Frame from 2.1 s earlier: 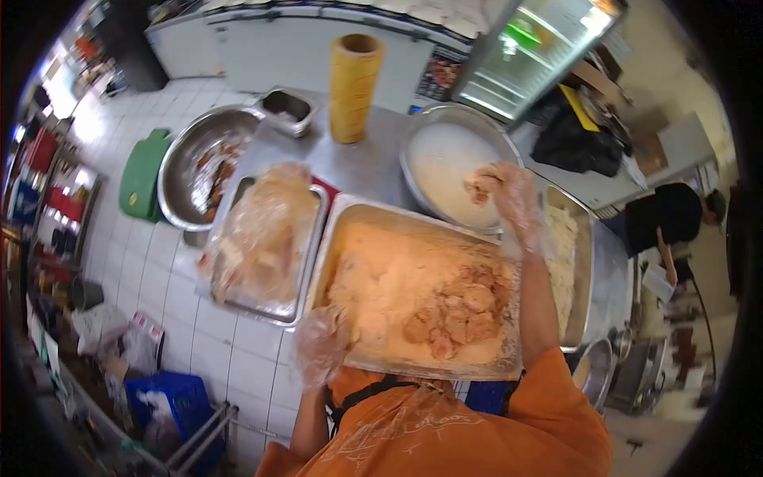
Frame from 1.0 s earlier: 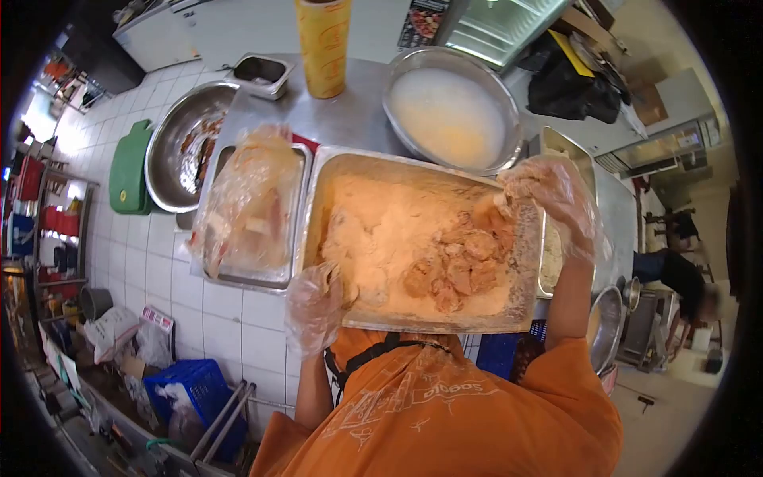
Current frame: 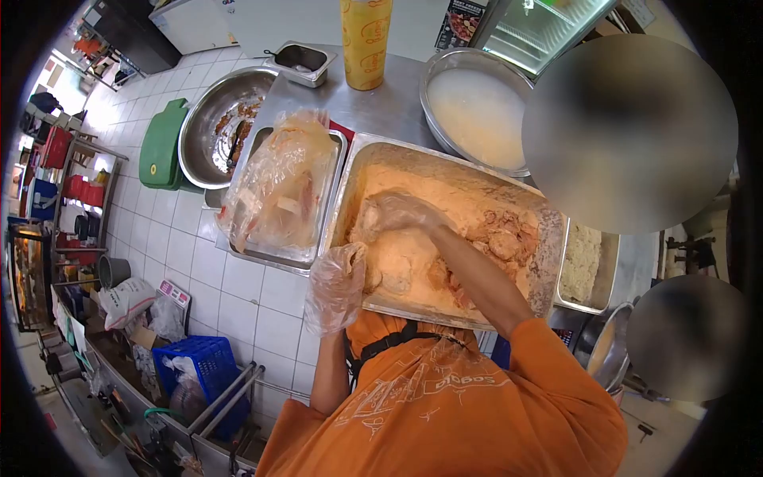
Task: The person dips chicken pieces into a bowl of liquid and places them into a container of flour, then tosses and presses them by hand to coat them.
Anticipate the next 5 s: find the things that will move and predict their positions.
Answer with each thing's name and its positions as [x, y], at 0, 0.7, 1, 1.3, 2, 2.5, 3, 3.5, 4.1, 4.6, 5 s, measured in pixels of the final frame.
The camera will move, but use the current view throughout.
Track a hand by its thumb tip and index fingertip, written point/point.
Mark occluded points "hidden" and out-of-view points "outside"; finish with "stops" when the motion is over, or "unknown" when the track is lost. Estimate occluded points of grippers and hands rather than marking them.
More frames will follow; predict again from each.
floured chicken piece: [372, 219] [406, 194] [403, 197] [399, 192] [397, 190] [401, 188] [390, 187] [408, 180] [485, 123] [491, 126] [452, 231]
right hand: [366, 231]/[368, 205] [408, 205]/[412, 195] [411, 198]/[413, 196] [403, 193]/[405, 188] [412, 187]/[410, 173] [404, 186]/[411, 172] [381, 187]/[387, 174] [423, 180]/[421, 167] [479, 116]/[487, 120] [500, 123]/[504, 120] [489, 176]/[475, 160]

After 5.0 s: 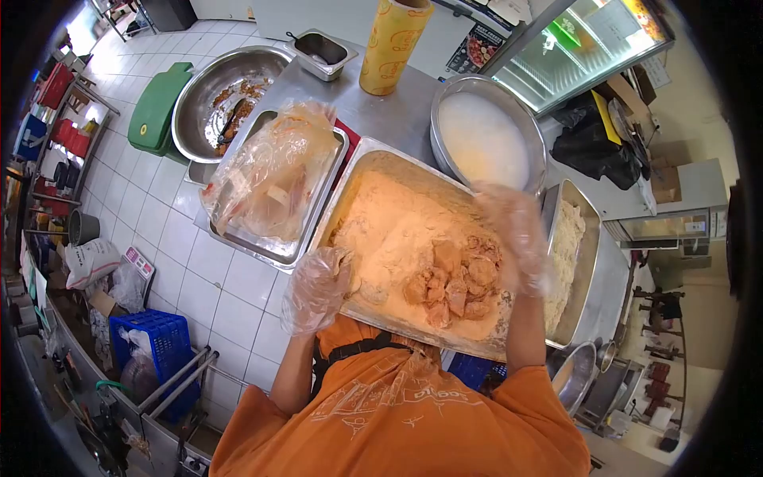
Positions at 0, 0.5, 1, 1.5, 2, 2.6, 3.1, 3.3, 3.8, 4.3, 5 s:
floured chicken piece: hidden [392, 246] [381, 235] [387, 239] [388, 234] [385, 235] [394, 227] [399, 221] [424, 210] [496, 154] [497, 166]
right hand: [491, 208]/[480, 190] [400, 241]/[392, 224] [381, 246]/[372, 213] [393, 237]/[387, 213] [396, 235]/[392, 216] [395, 237]/[396, 216] [410, 226]/[413, 209] [411, 228]/[417, 207] [440, 213]/[443, 182] [499, 150]/[502, 146] [510, 157]/[512, 153]

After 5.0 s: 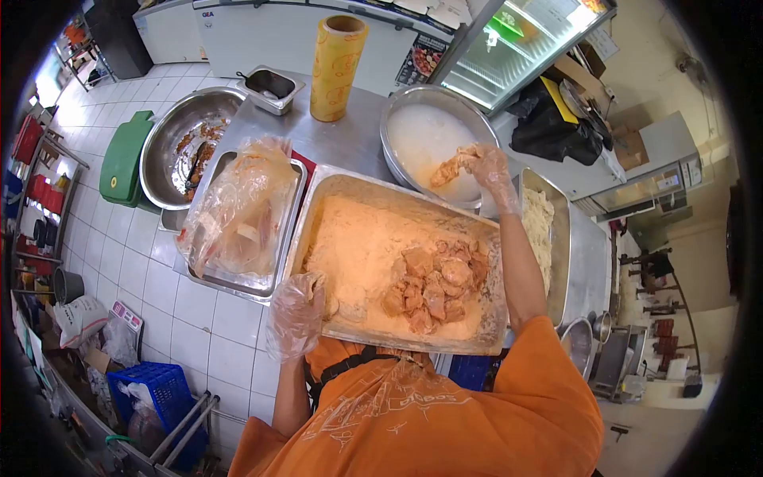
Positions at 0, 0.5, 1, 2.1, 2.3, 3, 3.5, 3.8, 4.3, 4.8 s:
floured chicken piece: [451, 169] [451, 273] hidden hidden hidden hidden hidden hidden hidden hidden
floured chicken piece: [351, 309] [351, 309] [351, 297] [353, 279] [355, 277] [352, 283] [367, 265] [382, 240] [455, 167] [440, 162]
right hand: [462, 158]/[464, 154] [494, 211]/[490, 194] [359, 306]/[352, 273] [357, 275]/[354, 260] [360, 272]/[359, 256] [365, 279]/[363, 269] [372, 267]/[369, 251] [395, 241]/[394, 225] [467, 163]/[468, 159] [443, 159]/[449, 158]

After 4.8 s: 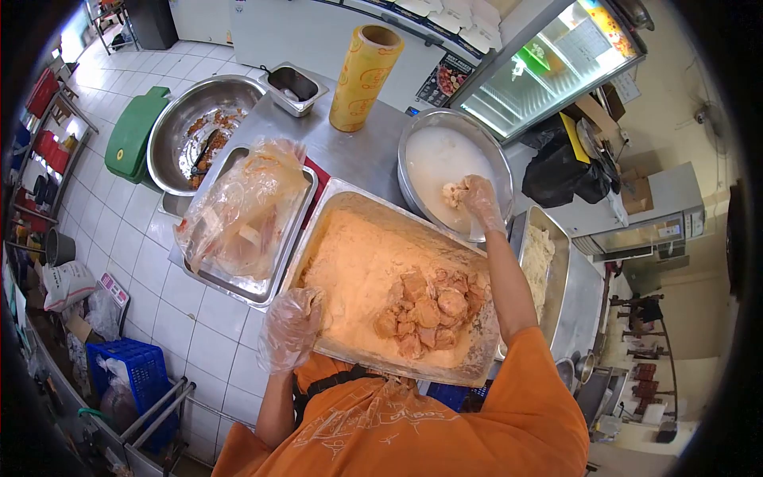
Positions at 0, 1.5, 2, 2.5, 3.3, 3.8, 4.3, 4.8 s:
floured chicken piece: [454, 193] [484, 230] hidden hidden hidden hidden hidden hidden
floured chicken piece: hidden hidden [332, 272] [345, 266] [363, 261] [374, 258] [442, 218] [462, 195]
right hand: [457, 189]/[463, 188] [502, 215]/[500, 211] [337, 266]/[330, 257] [344, 269]/[340, 260] [366, 252]/[364, 242] [391, 250]/[379, 243] [480, 206]/[465, 200] [459, 191]/[460, 190]

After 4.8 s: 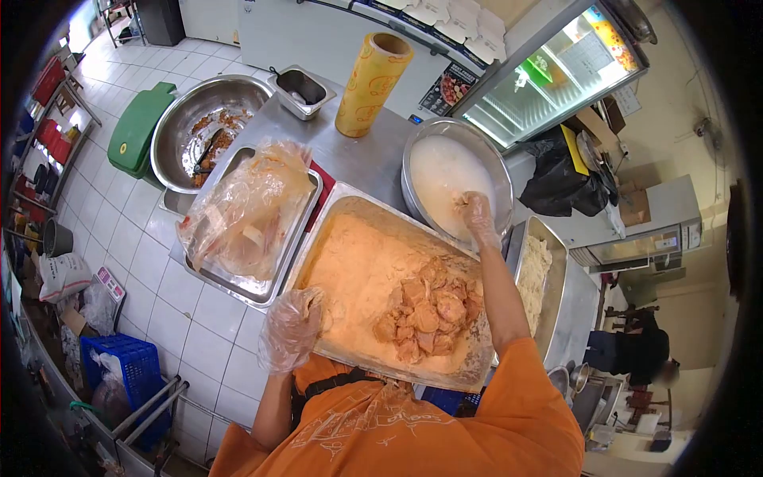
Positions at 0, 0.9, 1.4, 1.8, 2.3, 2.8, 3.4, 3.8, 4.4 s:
floured chicken piece: [464, 204] [476, 220] hidden hidden hidden hidden hidden hidden hidden
floured chicken piece: hidden hidden hidden [335, 299] [343, 285] [355, 265] [359, 261] [383, 257] [461, 204]
right hand: [460, 199]/[462, 199] [500, 219]/[501, 215] [351, 317]/[340, 283] [341, 304]/[332, 278] [348, 290]/[344, 266] [369, 270]/[363, 247] [362, 258]/[364, 248] [386, 255]/[388, 251] [471, 196]/[474, 191]

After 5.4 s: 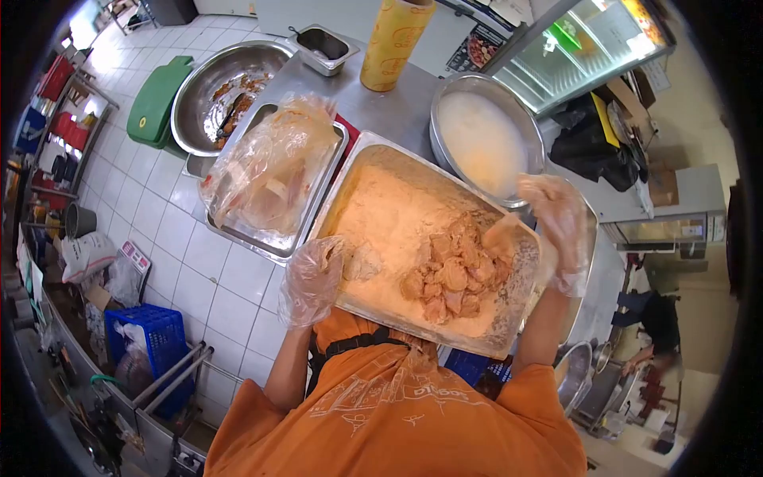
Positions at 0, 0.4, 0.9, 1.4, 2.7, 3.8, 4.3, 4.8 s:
floured chicken piece: [361, 261] [358, 264] [362, 265] [386, 255] [384, 243] [414, 222] [500, 155] [488, 158]
right hand: [522, 195]/[520, 189] [363, 270]/[358, 246] [370, 268]/[359, 252] [393, 250]/[392, 238] [398, 246]/[406, 225] [442, 212]/[435, 200] [520, 142]/[520, 134] [490, 154]/[492, 150]

